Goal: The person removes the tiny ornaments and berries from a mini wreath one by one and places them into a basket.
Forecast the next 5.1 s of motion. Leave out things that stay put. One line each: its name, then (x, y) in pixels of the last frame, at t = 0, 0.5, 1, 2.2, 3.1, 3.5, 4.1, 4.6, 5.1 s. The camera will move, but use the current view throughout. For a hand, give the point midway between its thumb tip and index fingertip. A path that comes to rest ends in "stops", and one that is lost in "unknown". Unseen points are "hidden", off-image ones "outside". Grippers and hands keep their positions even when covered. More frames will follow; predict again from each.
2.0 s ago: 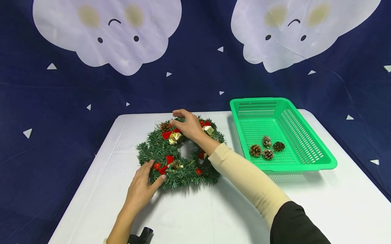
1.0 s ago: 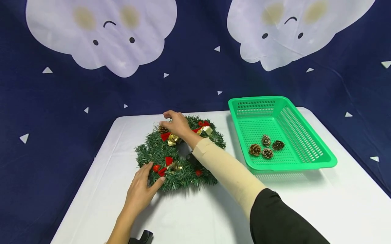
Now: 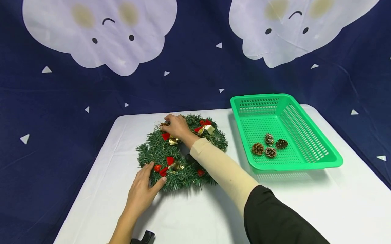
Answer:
brown pine cone: (164, 126) (164, 126) (165, 125) (172, 118) (184, 118) (196, 120) (217, 121) (234, 123) (248, 126)
right hand: (162, 123) (163, 124) (163, 125) (168, 118) (182, 118) (194, 118) (215, 119) (232, 121) (248, 124)

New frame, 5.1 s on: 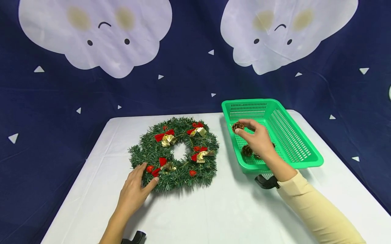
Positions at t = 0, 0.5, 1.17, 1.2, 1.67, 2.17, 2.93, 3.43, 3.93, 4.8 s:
brown pine cone: (238, 127) (250, 131) (259, 133) (259, 133) (264, 136) (265, 139) (255, 146) stops
right hand: (238, 125) (250, 128) (259, 130) (260, 131) (262, 134) (261, 137) (261, 134) (252, 135) (239, 138) (218, 146)

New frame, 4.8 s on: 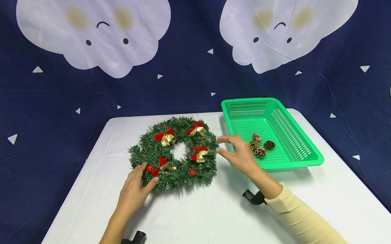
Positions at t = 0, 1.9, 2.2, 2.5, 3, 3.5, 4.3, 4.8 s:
right hand: (217, 145) (193, 170) (191, 172) stops

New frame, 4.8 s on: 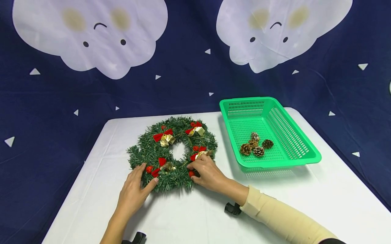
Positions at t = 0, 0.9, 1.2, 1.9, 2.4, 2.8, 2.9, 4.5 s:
small red ball ornament: (191, 174) (194, 167) (195, 164) (201, 146) (211, 140) (221, 135) (225, 134) (253, 131)
right hand: (190, 173) (192, 167) (192, 164) (199, 147) (211, 140) (221, 135) (225, 133) (253, 129)

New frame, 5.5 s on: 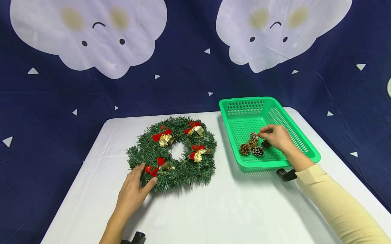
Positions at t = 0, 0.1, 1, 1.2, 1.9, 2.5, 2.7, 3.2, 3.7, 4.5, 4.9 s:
small red ball ornament: (260, 135) (260, 135) (260, 151) stops
right hand: (260, 133) (261, 134) (261, 131) (259, 129) (239, 125) (221, 127) (214, 128) (201, 134) (196, 138) (193, 145) (193, 146)

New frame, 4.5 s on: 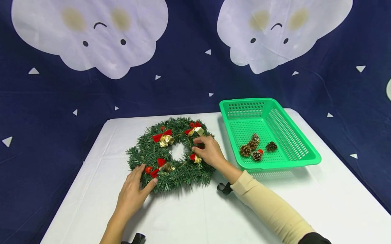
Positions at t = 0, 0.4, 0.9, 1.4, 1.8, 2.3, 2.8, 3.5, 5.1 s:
tiny red berry: (200, 146) (200, 147) (199, 148) (199, 146) (198, 143) (198, 138) (204, 135) (223, 133) (250, 136)
right hand: (193, 145) (193, 147) (194, 148) (194, 146) (193, 143) (196, 139) (204, 135) (222, 133) (249, 136)

